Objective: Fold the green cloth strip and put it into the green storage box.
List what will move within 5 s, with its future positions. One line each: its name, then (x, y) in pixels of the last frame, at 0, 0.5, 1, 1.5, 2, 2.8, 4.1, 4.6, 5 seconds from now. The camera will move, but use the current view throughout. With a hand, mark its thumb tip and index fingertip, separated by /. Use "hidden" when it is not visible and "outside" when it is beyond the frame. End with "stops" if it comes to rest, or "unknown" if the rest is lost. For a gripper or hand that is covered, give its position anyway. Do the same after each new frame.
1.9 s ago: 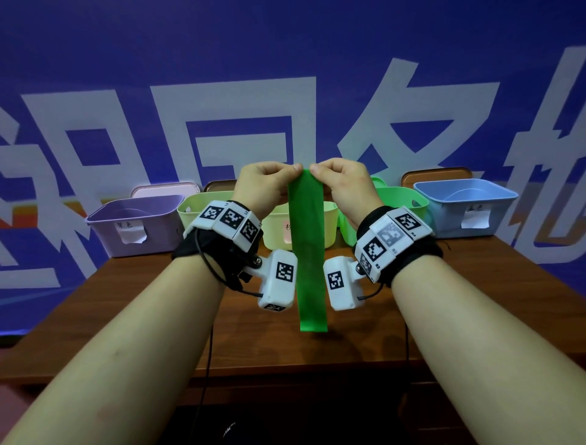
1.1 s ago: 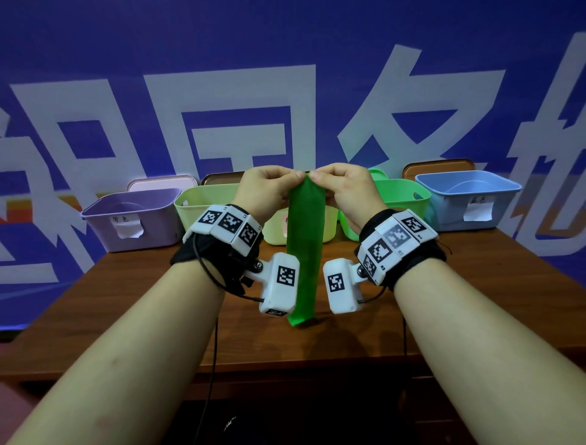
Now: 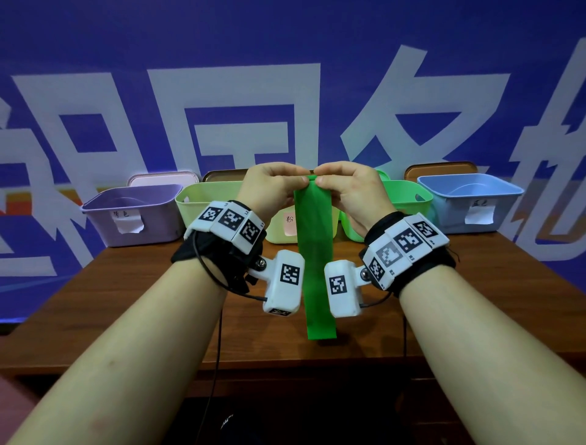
green cloth strip: (316, 252) (313, 247) (309, 252) (321, 246) (311, 245) (319, 246) (312, 248) (314, 235) (315, 243)
left hand: (306, 182)/(311, 175) (312, 177)/(313, 177) (307, 184)/(311, 175) (309, 183)/(311, 183) (312, 189)/(314, 182) (317, 196)/(316, 188) (310, 185)/(313, 185) (315, 197)/(317, 187) (309, 189)/(313, 184)
right hand: (316, 181)/(311, 174) (318, 178)/(313, 173) (315, 175)/(311, 171) (314, 182)/(312, 177) (315, 182)/(310, 181) (318, 183)/(316, 179) (317, 189)/(311, 180) (318, 187)/(313, 180) (318, 194)/(311, 181)

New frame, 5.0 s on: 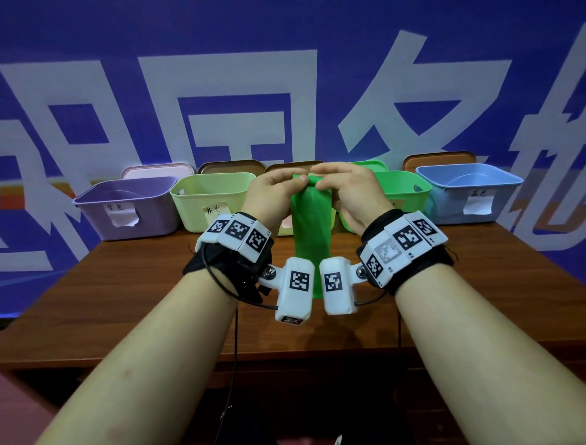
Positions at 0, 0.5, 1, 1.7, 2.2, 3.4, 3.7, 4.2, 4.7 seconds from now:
green cloth strip: (312, 234) (311, 232) (307, 221) (305, 223) (305, 223) (304, 219) (303, 217) stops
left hand: (305, 179)/(309, 174) (309, 188)/(314, 184) (303, 183)/(309, 179) (303, 187)/(307, 184) (306, 188)/(305, 190) (302, 182)/(306, 191) (302, 193)/(305, 184) (301, 186)/(302, 190) (300, 197)/(299, 187)
right hand: (314, 185)/(307, 171) (316, 178)/(311, 171) (313, 179)/(309, 171) (311, 178)/(304, 173) (309, 191)/(303, 173) (308, 194)/(305, 179) (311, 182)/(303, 183) (309, 192)/(304, 179) (307, 183)/(303, 185)

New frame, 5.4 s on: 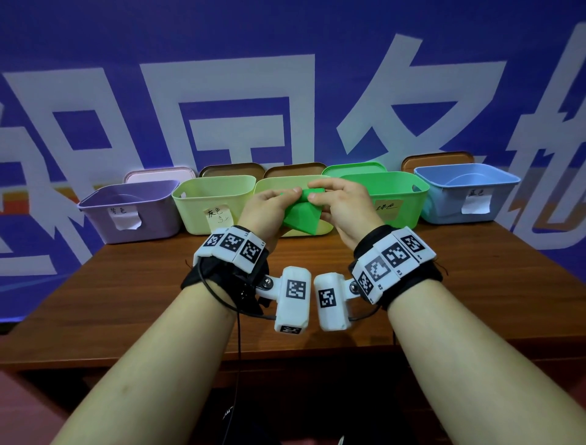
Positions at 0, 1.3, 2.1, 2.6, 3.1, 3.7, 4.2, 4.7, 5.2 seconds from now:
green cloth strip: (303, 211) (301, 200) (300, 202) (304, 199) (305, 199) (314, 199) (309, 201) (310, 204) (302, 198)
left hand: (300, 189)/(300, 194) (299, 207)/(305, 202) (294, 198)/(291, 194) (297, 196)/(297, 193) (296, 201)/(299, 191) (306, 196)/(307, 195) (306, 201)/(304, 193) (303, 201)/(305, 202) (296, 197)/(296, 195)

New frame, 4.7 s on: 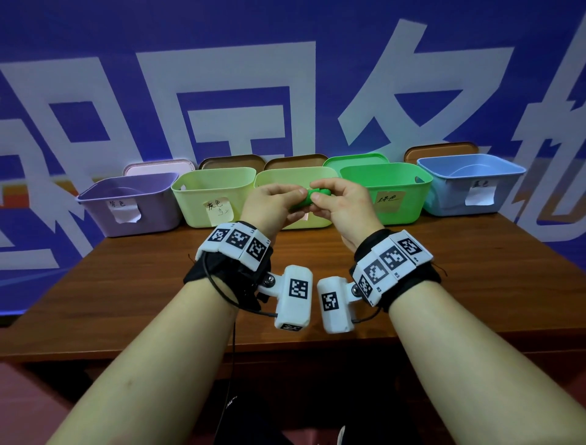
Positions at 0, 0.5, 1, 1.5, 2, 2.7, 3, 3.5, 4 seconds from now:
green cloth strip: (310, 195) (303, 189) (292, 178) (294, 174) (280, 189) (270, 162) (265, 118) (254, 43) (286, 34)
left hand: (303, 192)/(305, 193) (296, 188)/(296, 186) (286, 181)/(285, 172) (288, 179)/(286, 164) (279, 191)/(277, 181) (265, 164)/(265, 157) (263, 120)/(261, 113) (250, 43)/(249, 35) (282, 31)/(282, 27)
right hand: (312, 197)/(308, 187) (303, 191)/(299, 181) (296, 180)/(290, 169) (301, 175)/(295, 165) (288, 186)/(285, 182) (274, 165)/(271, 158) (269, 119)/(267, 112) (258, 45)/(256, 38) (290, 29)/(286, 26)

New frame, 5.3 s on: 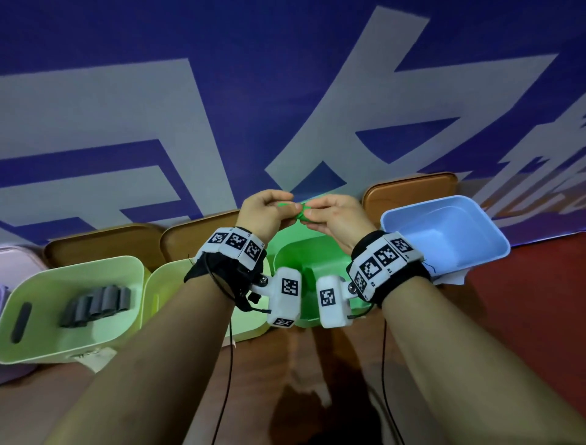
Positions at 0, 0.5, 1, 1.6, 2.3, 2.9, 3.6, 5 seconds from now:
green cloth strip: (301, 211) (304, 224) (307, 224) (315, 227) (317, 242) (319, 269) (319, 272) (313, 274)
left hand: (300, 208)/(293, 201) (297, 223)/(297, 222) (309, 232)/(308, 223) (310, 223)/(309, 223) (296, 226)/(295, 232) (292, 226)/(292, 234) (288, 224)/(289, 232) (249, 230)/(251, 237)
right hand: (304, 214)/(304, 207) (309, 228)/(304, 211) (313, 226)/(316, 216) (318, 226)/(320, 221) (322, 243)/(316, 240) (314, 261)/(317, 263) (310, 265)/(315, 268) (279, 240)/(280, 244)

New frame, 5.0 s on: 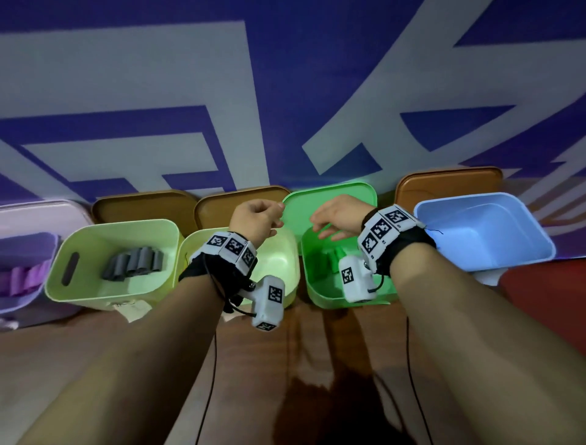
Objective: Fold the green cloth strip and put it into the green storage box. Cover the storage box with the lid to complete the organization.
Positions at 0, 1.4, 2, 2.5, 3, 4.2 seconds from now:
left hand: (281, 204)/(283, 211) outside outside outside outside outside
right hand: (310, 217)/(310, 221) outside (9, 188)/(13, 187) outside (9, 199)/(47, 189) (28, 215)/(69, 202)

